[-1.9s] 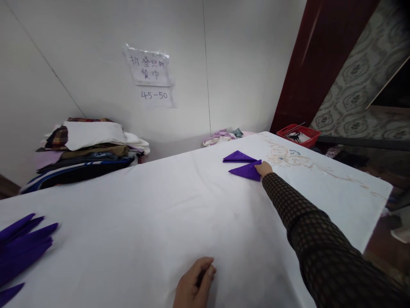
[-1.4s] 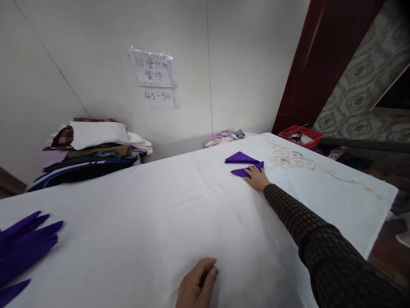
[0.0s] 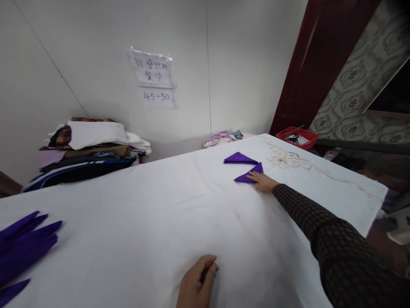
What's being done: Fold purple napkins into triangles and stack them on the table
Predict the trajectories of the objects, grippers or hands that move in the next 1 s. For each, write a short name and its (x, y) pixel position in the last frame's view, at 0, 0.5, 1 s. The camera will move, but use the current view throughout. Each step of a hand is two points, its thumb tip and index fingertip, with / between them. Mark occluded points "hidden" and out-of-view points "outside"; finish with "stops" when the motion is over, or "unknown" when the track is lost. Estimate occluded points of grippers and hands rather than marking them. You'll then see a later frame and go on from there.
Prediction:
right hand: (256, 185)/(246, 176) (269, 183)/(254, 181) (264, 170)/(263, 167)

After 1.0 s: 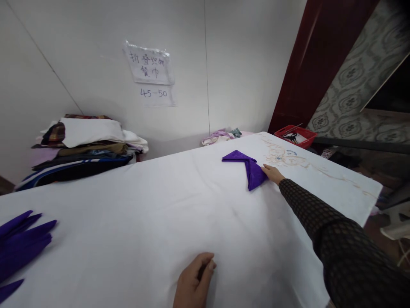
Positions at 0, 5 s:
right hand: (262, 168)/(261, 165) (232, 187)/(233, 178)

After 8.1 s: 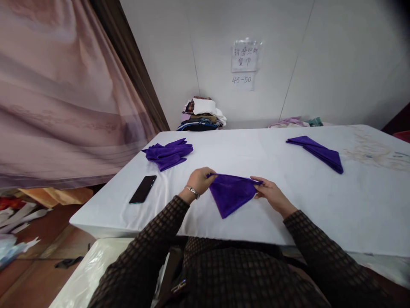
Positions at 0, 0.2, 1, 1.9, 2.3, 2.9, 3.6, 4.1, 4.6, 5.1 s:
purple cloth napkin: (231, 192) (231, 176) (242, 187) (231, 179) (229, 180) (228, 179) (227, 178) (227, 179) (226, 118) (232, 173)
left hand: (216, 176)/(217, 176) (221, 145)/(222, 141) (238, 167)/(236, 172) (183, 181)/(183, 180) (200, 168)/(202, 165) (199, 165)/(200, 166) (196, 187)/(201, 180) (191, 161)/(193, 161) (153, 106)/(151, 98) (182, 198)/(189, 194)
right hand: (254, 186)/(251, 179) (256, 178)/(255, 180) (256, 166)/(255, 172) (285, 178)/(284, 175) (254, 163)/(251, 161) (255, 160)/(254, 161) (262, 172)/(256, 170) (272, 156)/(270, 158) (319, 95)/(322, 91) (293, 194)/(289, 191)

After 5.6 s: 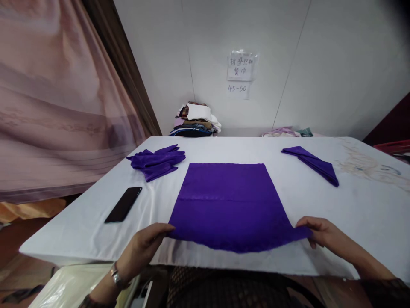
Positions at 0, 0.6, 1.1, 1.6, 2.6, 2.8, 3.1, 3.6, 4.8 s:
purple cloth napkin: (229, 202) (228, 181) (229, 182) (229, 182) (226, 179) stops
left hand: (164, 234)/(173, 228) (190, 169)/(192, 167) (193, 164)/(194, 162) (194, 164)/(192, 161) (217, 196)/(221, 184) (220, 191)/(220, 181) (222, 191)/(220, 181) (243, 193)/(238, 183) (199, 199)/(190, 189)
right hand: (298, 229)/(297, 234) (265, 171)/(268, 173) (264, 170)/(264, 171) (265, 169)/(264, 171) (207, 196)/(209, 180) (222, 196)/(227, 183) (263, 200)/(268, 189) (266, 204)/(269, 191) unknown

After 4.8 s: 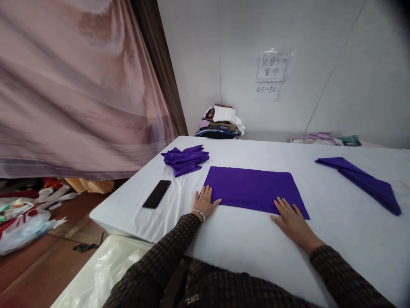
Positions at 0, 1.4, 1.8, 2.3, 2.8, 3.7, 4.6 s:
left hand: (220, 198)/(212, 188) (228, 176)/(221, 169) (228, 175)/(221, 169) (232, 171)/(225, 166) (227, 182)/(221, 173) (224, 184)/(220, 174) unknown

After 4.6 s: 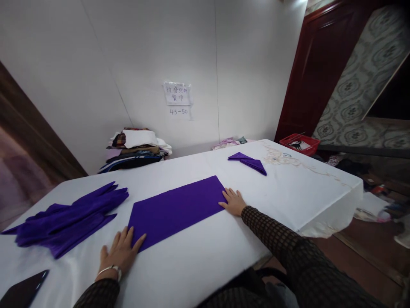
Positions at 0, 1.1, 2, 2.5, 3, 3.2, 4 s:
right hand: (220, 201)/(223, 191) (217, 203)/(220, 193) (218, 203)/(219, 193) (219, 203)/(220, 193) (168, 231)/(171, 215) (195, 216)/(196, 203) (169, 204)/(171, 195)

